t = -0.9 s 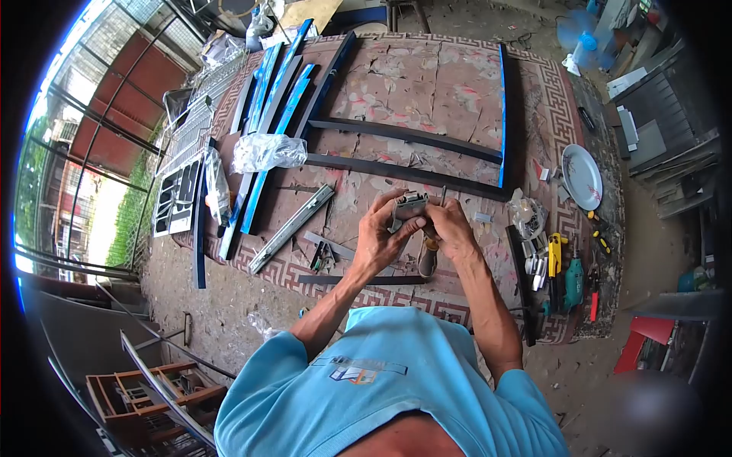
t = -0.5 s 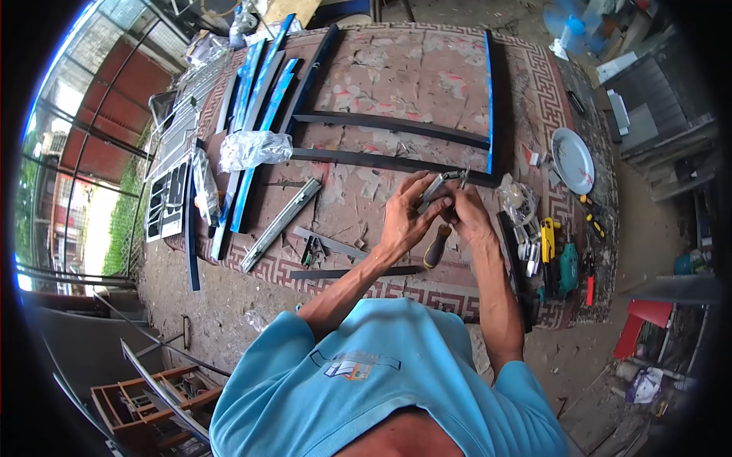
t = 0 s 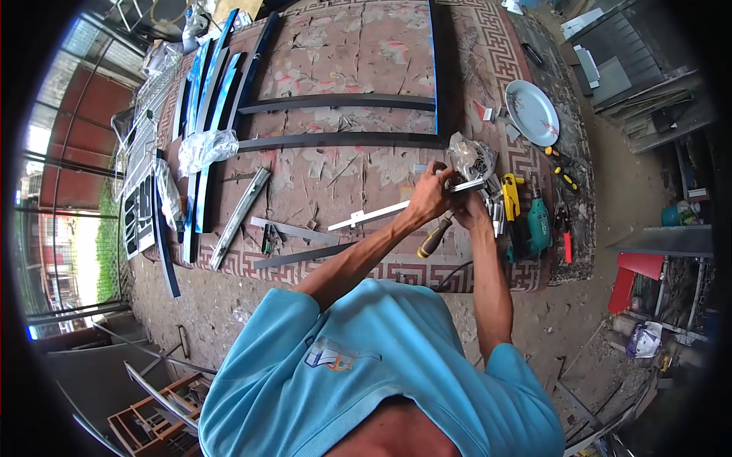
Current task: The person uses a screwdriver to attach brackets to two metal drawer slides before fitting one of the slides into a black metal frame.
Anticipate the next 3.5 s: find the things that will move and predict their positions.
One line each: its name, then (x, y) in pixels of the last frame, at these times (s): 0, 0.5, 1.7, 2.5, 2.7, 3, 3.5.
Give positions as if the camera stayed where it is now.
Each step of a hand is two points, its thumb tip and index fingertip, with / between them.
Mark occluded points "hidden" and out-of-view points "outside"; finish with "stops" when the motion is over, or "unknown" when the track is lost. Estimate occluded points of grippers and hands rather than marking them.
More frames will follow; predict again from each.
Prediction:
metal drawer slide: (400, 207) (391, 201) (331, 189) stops
black and yellow screwdriver: (435, 236) (477, 243) (355, 286) (396, 226) (407, 209) hidden hidden
crumpled clear plastic bag: (207, 150) (207, 150) (184, 155) (169, 161) stops
black metal frame: (340, 101) (340, 101) (340, 101) (341, 107) (333, 106) (330, 122) (322, 128)
left hand: (460, 198)/(455, 177) (428, 179)/(424, 169) (200, 137)/(195, 143) (237, 217)/(240, 216) (251, 226)/(255, 226) (264, 172)/(279, 181) (257, 155)/(258, 160)
right hand: (455, 179)/(451, 177) (479, 207)/(480, 202) (370, 244)/(375, 245) (372, 107)/(372, 90) (361, 104)/(364, 96) (359, 126)/(362, 115) (357, 135)/(355, 119)

